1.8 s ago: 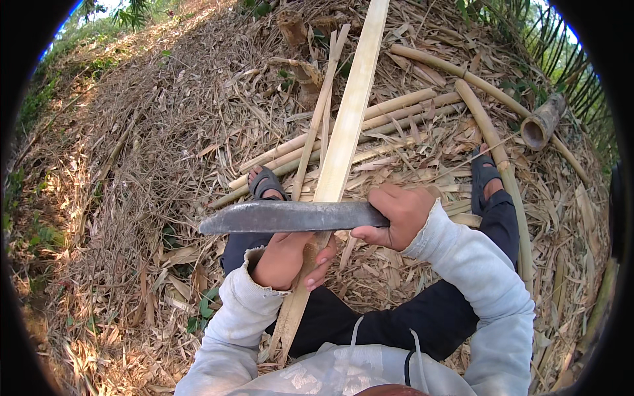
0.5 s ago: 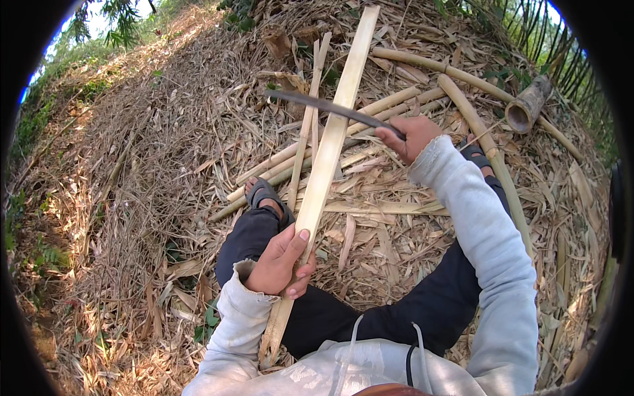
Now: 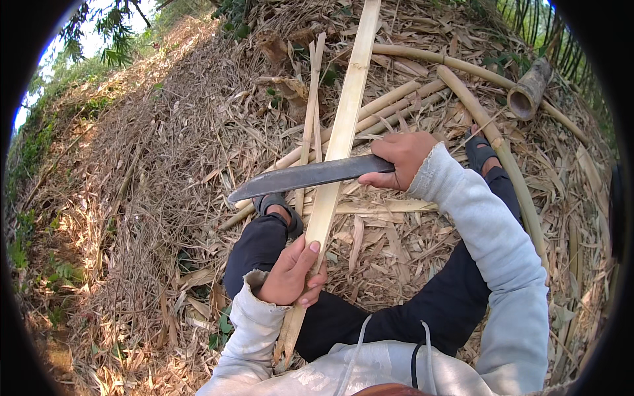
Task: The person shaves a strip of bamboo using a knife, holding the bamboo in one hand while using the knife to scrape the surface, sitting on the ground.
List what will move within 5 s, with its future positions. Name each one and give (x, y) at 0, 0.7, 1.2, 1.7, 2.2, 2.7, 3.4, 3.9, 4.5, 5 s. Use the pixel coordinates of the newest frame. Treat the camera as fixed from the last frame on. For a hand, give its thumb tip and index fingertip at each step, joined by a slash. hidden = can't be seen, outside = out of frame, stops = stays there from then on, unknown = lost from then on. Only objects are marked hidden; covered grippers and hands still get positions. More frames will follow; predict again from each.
long pale split bamboo strip: (334, 173) (360, 176) (365, 180) (359, 172) (349, 186) (357, 184) (330, 193) (326, 187) (338, 194) (337, 194)
large knife with wooden handle: (342, 169) (425, 70) (429, 80) (409, 93) (381, 114) (395, 121) (332, 181) (336, 215) (349, 143) (360, 131)
left hand: (316, 242)/(332, 241) (330, 258)/(338, 264) (333, 262)/(342, 266) (324, 273)/(327, 285) (322, 265)/(326, 285) (333, 236)/(354, 254) (332, 216)/(340, 227) (334, 230)/(333, 224) (337, 249)/(333, 251) (332, 258)/(328, 255)
right hand: (366, 182)/(388, 157) (426, 94)/(434, 99) (429, 99)/(440, 108) (426, 108)/(436, 110) (352, 147)/(368, 141) (355, 152)/(367, 143) (347, 201)/(373, 188) (348, 233)/(368, 200) (367, 157)/(390, 158) (374, 143)/(398, 147)

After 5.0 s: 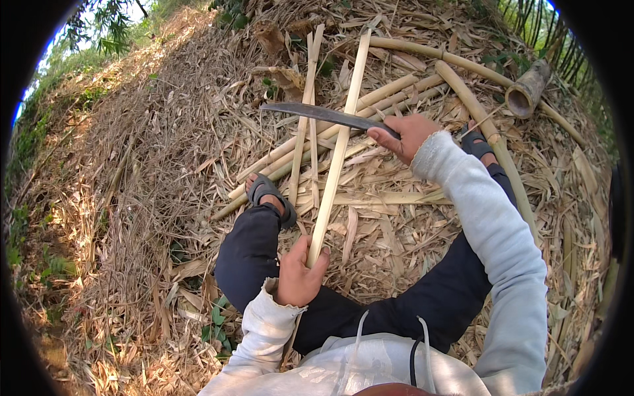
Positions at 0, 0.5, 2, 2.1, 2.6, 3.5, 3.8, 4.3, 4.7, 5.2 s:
long pale split bamboo strip: (332, 185) (326, 184) (357, 178) (363, 183) (373, 180) (381, 180) (378, 181) (351, 178) (327, 169) (335, 167)
large knife with wooden handle: (357, 122) (347, 152) (410, 102) (409, 98) (424, 88) (421, 90) (418, 90) (408, 60) (334, 145) (366, 105)
left hand: (326, 250)/(322, 247) (325, 253)/(323, 252) (330, 242)/(342, 265) (330, 242)/(346, 267) (341, 240)/(357, 267) (358, 255)/(355, 267) (357, 257)/(358, 266) (344, 238)/(348, 247) (320, 177)/(334, 178) (327, 149)/(335, 157)
right hand: (370, 134)/(394, 139) (364, 155)/(381, 145) (408, 61)/(395, 87) (396, 59)/(386, 80) (399, 69)/(397, 88) (415, 68)/(398, 75) (414, 68)/(389, 75) (404, 77)/(403, 86) (347, 165)/(374, 154) (342, 143)/(357, 145)

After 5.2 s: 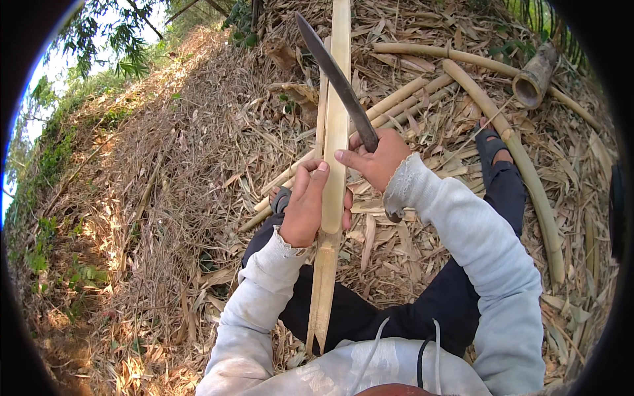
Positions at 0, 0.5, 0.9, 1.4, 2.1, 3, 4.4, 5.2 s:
long pale split bamboo strip: (334, 178) (353, 154) (326, 154) (321, 166) (321, 167) (325, 177) (333, 180) (333, 172)
large knife with wooden handle: (359, 117) (394, 76) (314, 173) (322, 191) (393, 65) (331, 207) (341, 208) (371, 177)
left hand: (322, 162)/(334, 169) (333, 197)/(355, 213) (322, 197)/(337, 199) (343, 218)/(334, 218) (337, 243)/(328, 236) (346, 239)/(337, 236) (350, 250)/(338, 243) (344, 251)/(333, 240)
right hand: (338, 156)/(356, 155) (364, 103)/(380, 120) (335, 190)/(364, 186) (343, 202)/(371, 176) (398, 90)/(426, 106) (347, 221)/(374, 192) (355, 224)/(384, 196) (388, 186)/(415, 164)

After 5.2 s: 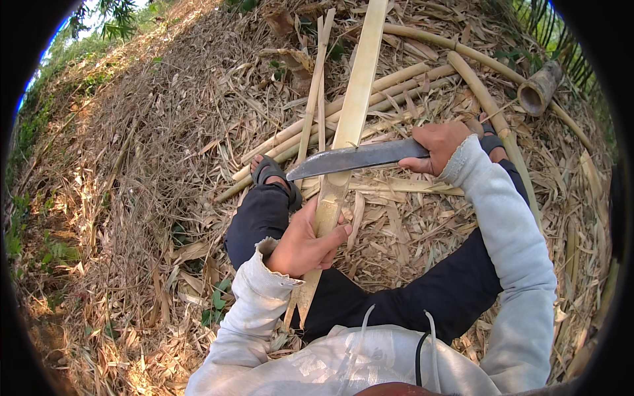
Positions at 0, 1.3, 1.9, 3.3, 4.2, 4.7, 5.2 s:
long pale split bamboo strip: (347, 141) (362, 153) (372, 144) (346, 154) (331, 166) (331, 169) (335, 166)
large knife with wooden handle: (381, 152) (379, 132) (447, 64) (354, 140) (325, 212) (328, 200) (333, 199)
left hand: (351, 230)/(339, 217) (355, 244)/(343, 228) (349, 206)/(360, 228) (354, 190)/(355, 207) (345, 219)/(344, 217) stops
right hand: (400, 164)/(428, 145) (394, 147)/(422, 130) (442, 62)/(428, 99) (361, 159)/(384, 166) (347, 224)/(374, 194) (350, 215)/(379, 192) (357, 209)/(386, 182)

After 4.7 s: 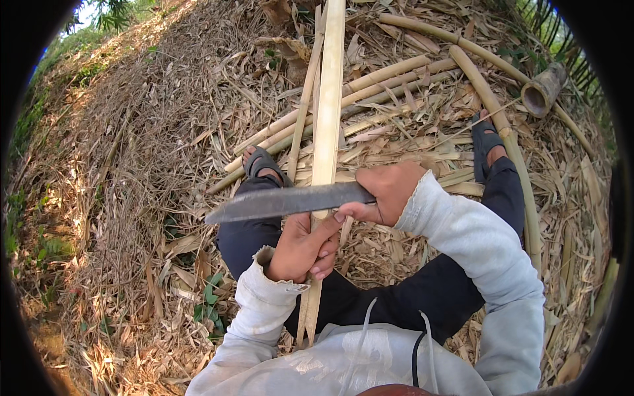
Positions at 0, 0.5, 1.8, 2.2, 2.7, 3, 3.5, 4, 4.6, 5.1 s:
long pale split bamboo strip: (325, 163) (330, 161) (327, 159) (331, 160) (327, 166) (327, 161) (343, 163) (360, 162) (365, 158) (387, 160)
large knife with wooden handle: (322, 197) (327, 195) (332, 181) (355, 115) (356, 134) (388, 101) (348, 149) (424, 56) (443, 41) (470, 45)
left hand: (342, 216)/(340, 217) (342, 219)/(339, 217) (339, 232)/(333, 229) (339, 238)/(331, 235) (336, 235)/(330, 231) (335, 234)/(327, 230) (344, 238)/(337, 234) (348, 248)/(339, 243) (346, 258)/(340, 252) (355, 262)/(348, 257)
right hand: (345, 214)/(376, 189) (353, 207)/(383, 178) (353, 195)/(379, 168) (374, 135)/(400, 131) (379, 152)/(405, 129) (405, 115)/(426, 103) (376, 147)/(400, 126) (428, 76)/(442, 84) (450, 58)/(454, 68) (471, 55)/(477, 67)

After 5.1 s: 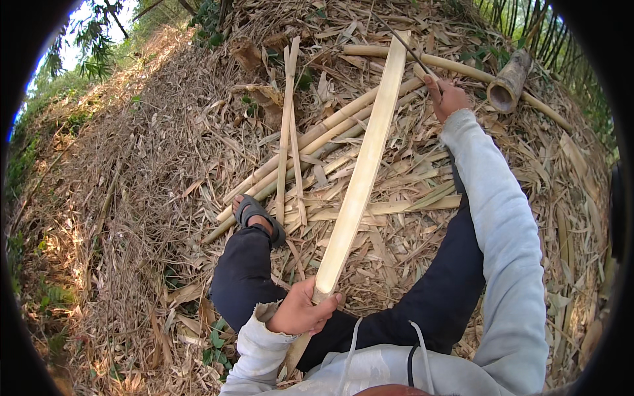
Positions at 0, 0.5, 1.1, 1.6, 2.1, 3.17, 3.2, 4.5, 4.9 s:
long pale split bamboo strip: (357, 198) (374, 191) (356, 186) (368, 196) (364, 194) (306, 232) (306, 232) (311, 222) (307, 220)
large knife with wooden handle: (421, 64) (447, 76) (424, 89) (414, 105) (421, 98) (302, 269) (303, 268) (321, 179) (313, 170)
left hand: (341, 296)/(335, 292) (353, 289)/(352, 279) (352, 273)/(345, 273) (343, 281)/(338, 299) (330, 267)/(345, 285) (320, 261)/(319, 250) (321, 260)/(319, 251) (320, 261)/(319, 271) (316, 267)/(315, 276)
right hand: (423, 76)/(432, 84) (446, 81)/(453, 106) (414, 74)/(400, 103) (409, 62)/(376, 85) (417, 64)/(389, 90) (324, 279)/(344, 243) (324, 277)/(343, 241) (332, 194)/(362, 184) (326, 183)/(357, 180)

